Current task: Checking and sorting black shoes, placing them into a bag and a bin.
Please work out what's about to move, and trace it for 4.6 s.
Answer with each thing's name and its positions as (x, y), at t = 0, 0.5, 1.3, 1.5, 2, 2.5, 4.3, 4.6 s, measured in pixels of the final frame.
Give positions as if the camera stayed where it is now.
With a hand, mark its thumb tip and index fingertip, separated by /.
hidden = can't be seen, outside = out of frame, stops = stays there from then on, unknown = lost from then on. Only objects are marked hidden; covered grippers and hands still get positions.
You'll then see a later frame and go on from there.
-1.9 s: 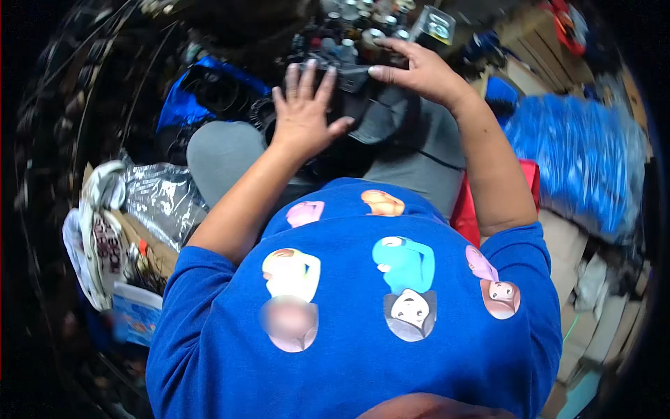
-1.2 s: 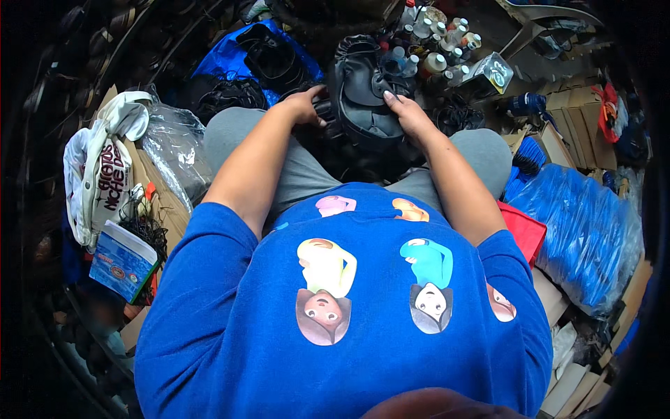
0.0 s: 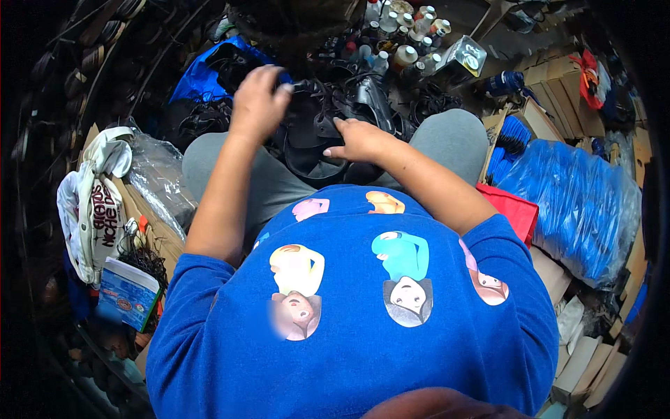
black leather shoe upper with laces: hidden hidden (425, 238) (425, 237) (507, 276) (476, 270) outside (500, 108)
red tote bag: (510, 212) (510, 212) (510, 212) (510, 212) (510, 212) (419, 239) (469, 283) (468, 279)
left hand: (287, 86)/(279, 67) (314, 136)/(331, 107) (354, 114)/(373, 94) (444, 154)/(466, 148) (493, 268)/(514, 269) (462, 269)/(471, 266) outside (492, 202)/(501, 173)
right hand: (328, 154)/(338, 121) (562, 196)/(560, 186) (402, 252)/(413, 251) (404, 249)/(414, 250) (526, 313)/(524, 297) (389, 263)/(384, 260) (530, 321)/(530, 317) (527, 316)/(527, 313)

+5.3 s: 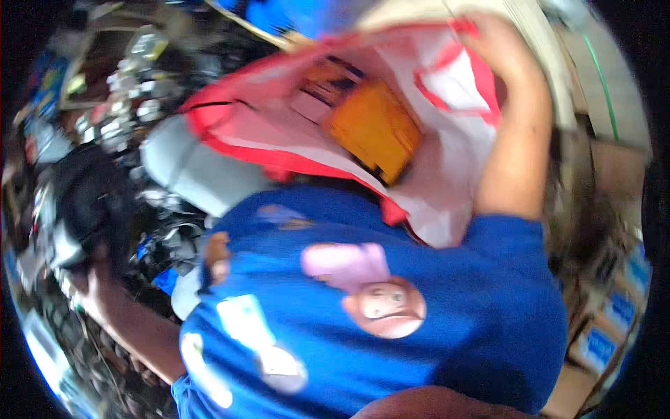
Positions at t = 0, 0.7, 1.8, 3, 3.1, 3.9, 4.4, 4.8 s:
black leather shoe upper with laces: (89, 207) (143, 218) (158, 226) (173, 246) (174, 248) (175, 247) (169, 245) (182, 230)
red tote bag: (351, 120) (323, 87) (321, 50) stops
left hand: (117, 230)/(98, 218) (153, 253)/(134, 243) (165, 254)/(151, 250) (189, 272)/(175, 276) (193, 274)/(180, 276) (193, 273)/(181, 274) (185, 270)/(172, 268) (205, 255)/(193, 242)
right hand: (466, 33)/(460, 19) (297, 68)/(303, 61) (333, 140)/(332, 122) (328, 139)/(332, 123) (324, 144)/(327, 127) (319, 171)/(318, 159) (313, 165)/(310, 156) (321, 132)/(315, 125)

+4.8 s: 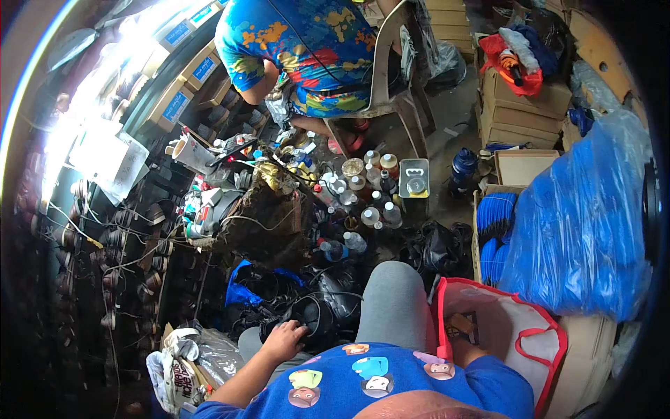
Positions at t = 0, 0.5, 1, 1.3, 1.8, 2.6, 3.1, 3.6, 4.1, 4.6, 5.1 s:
black leather shoe upper: hidden hidden hidden hidden (297, 331) (297, 331) (264, 328) (250, 334) (188, 342) (211, 345) (274, 333)
black leather shoe upper with laces: (309, 318) (310, 312) (318, 311) (310, 317) (347, 277) (388, 276) (384, 285) (379, 281) (335, 293) (292, 319) (399, 260)
red tote bag: (500, 333) (500, 333) (486, 331) (466, 327) stops
left hand: (303, 346)/(306, 330) (302, 341)/(298, 322) (304, 338)/(302, 327) (296, 324)/(296, 320) (233, 310)/(228, 299) (272, 322)/(267, 315) (253, 320)/(262, 314) (224, 336)/(233, 326) (199, 335)/(194, 324) (246, 347)/(234, 336) (353, 324)/(343, 310)
right hand: (439, 346)/(440, 336) (458, 330)/(457, 319) (470, 307)/(481, 305) (362, 320)/(357, 286) (393, 277)/(369, 281) (412, 323)/(413, 305) (405, 331)/(402, 316) (402, 327)/(397, 314) (362, 332)/(361, 314) (318, 333)/(318, 322) (411, 282)/(414, 257)

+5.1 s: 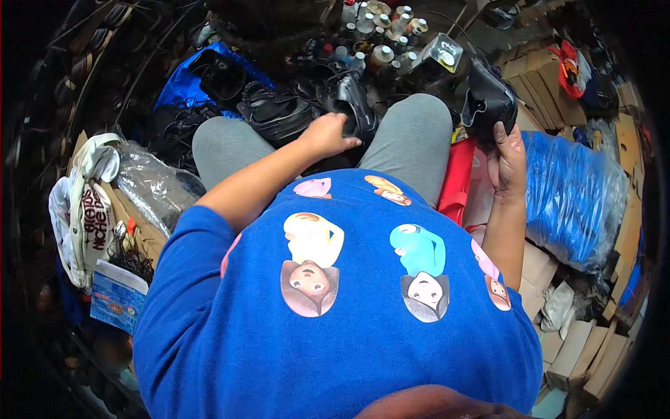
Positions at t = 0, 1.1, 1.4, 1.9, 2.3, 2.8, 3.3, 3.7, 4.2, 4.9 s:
black leather shoe upper with laces: (488, 100) (480, 109) (455, 124) (368, 142) (400, 125) (450, 108) (454, 120) (453, 116) (452, 124) (549, 154)
black leather shoe upper: (353, 105) (308, 89) (278, 70) (338, 137) (292, 106) (438, 118) (436, 131) (437, 129) (434, 125) (538, 153)
left hand: (352, 144)/(343, 124) (225, 79)/(251, 71) (226, 48)/(246, 35) (347, 133)/(353, 118) (288, 143)/(290, 116) (416, 165)/(428, 149) (420, 131)/(407, 97) (426, 102)/(417, 103) (421, 104)/(409, 112) (388, 101)/(381, 106)
right hand: (499, 123)/(496, 106) (488, 123)/(483, 110) (455, 161)/(452, 140) (360, 159)/(357, 128) (416, 166)/(410, 141) (443, 147)/(446, 136) (438, 180)/(451, 156) (439, 184)/(455, 164) (417, 195)/(427, 173) (518, 160)/(530, 152)

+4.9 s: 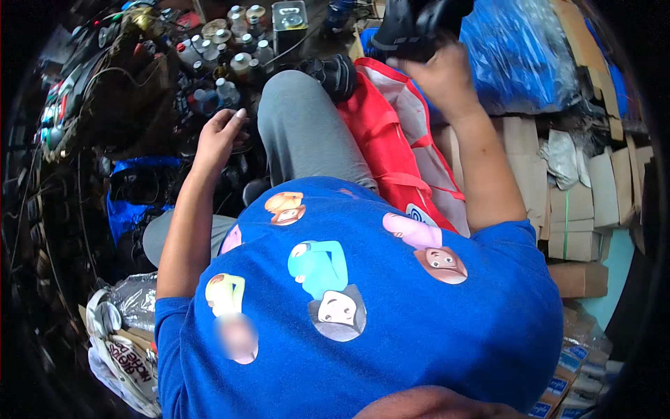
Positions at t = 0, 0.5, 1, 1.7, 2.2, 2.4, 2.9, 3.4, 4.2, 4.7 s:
black leather shoe upper: hidden hidden hidden (193, 188) (199, 161) (254, 128) (286, 116) (272, 122) (278, 106) (321, 92)
black leather shoe upper with laces: (421, 23) (417, 153) (391, 165) (389, 149) (390, 159) (394, 165) (402, 166) (435, 143) (306, 77) (367, 78)
black leather shoe upper: (410, 31) (412, 160) (388, 168) (388, 165) (388, 163) (392, 169) (400, 170) (432, 147) (300, 91) (356, 79)
left hand: (243, 112)/(246, 118) (215, 145)/(220, 150) (184, 168)/(189, 172) (224, 170)/(212, 176) (132, 168)/(155, 152) (210, 151)/(203, 99) (294, 171)/(294, 135) (276, 165)/(269, 134) (245, 132)/(239, 126) (269, 83)/(273, 64)
right hand: (392, 56)/(401, 39) (406, 204)/(408, 187) (383, 203)/(390, 194) (366, 135)/(373, 130) (391, 174)/(397, 165) (385, 192)/(391, 184) (409, 161)/(416, 159) (455, 132)/(447, 125) (335, 154)/(329, 120) (398, 90)/(368, 54)

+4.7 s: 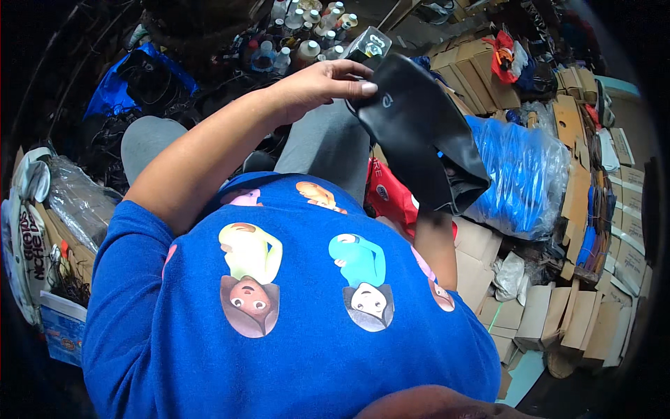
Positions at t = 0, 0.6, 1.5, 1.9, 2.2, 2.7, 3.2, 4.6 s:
black leather shoe upper: (419, 131) (351, 115) (346, 110) (323, 84) (326, 88) (337, 96) (355, 116) (364, 116)
black leather shoe upper with laces: (431, 141) (362, 106) (359, 101) (336, 88) (340, 96) (351, 97) (364, 111) (373, 108)
black leather shoe upper: (424, 136) (356, 112) (352, 107) (330, 87) (332, 94) (343, 99) (358, 115) (367, 115)
left hand: (377, 92)/(372, 78) (337, 79)/(332, 85) (239, 73)/(218, 59) (332, 161)/(328, 131) (337, 172)/(336, 145) (350, 176)/(318, 159) (360, 198)/(341, 175) (409, 50)/(410, 49)
right hand: (444, 164)/(437, 125) (348, 190)/(356, 164) (326, 178)/(341, 161) (363, 155)/(364, 147) (363, 102)/(360, 99) (378, 97)/(370, 100) (403, 118)/(382, 120) (414, 88)/(421, 77)

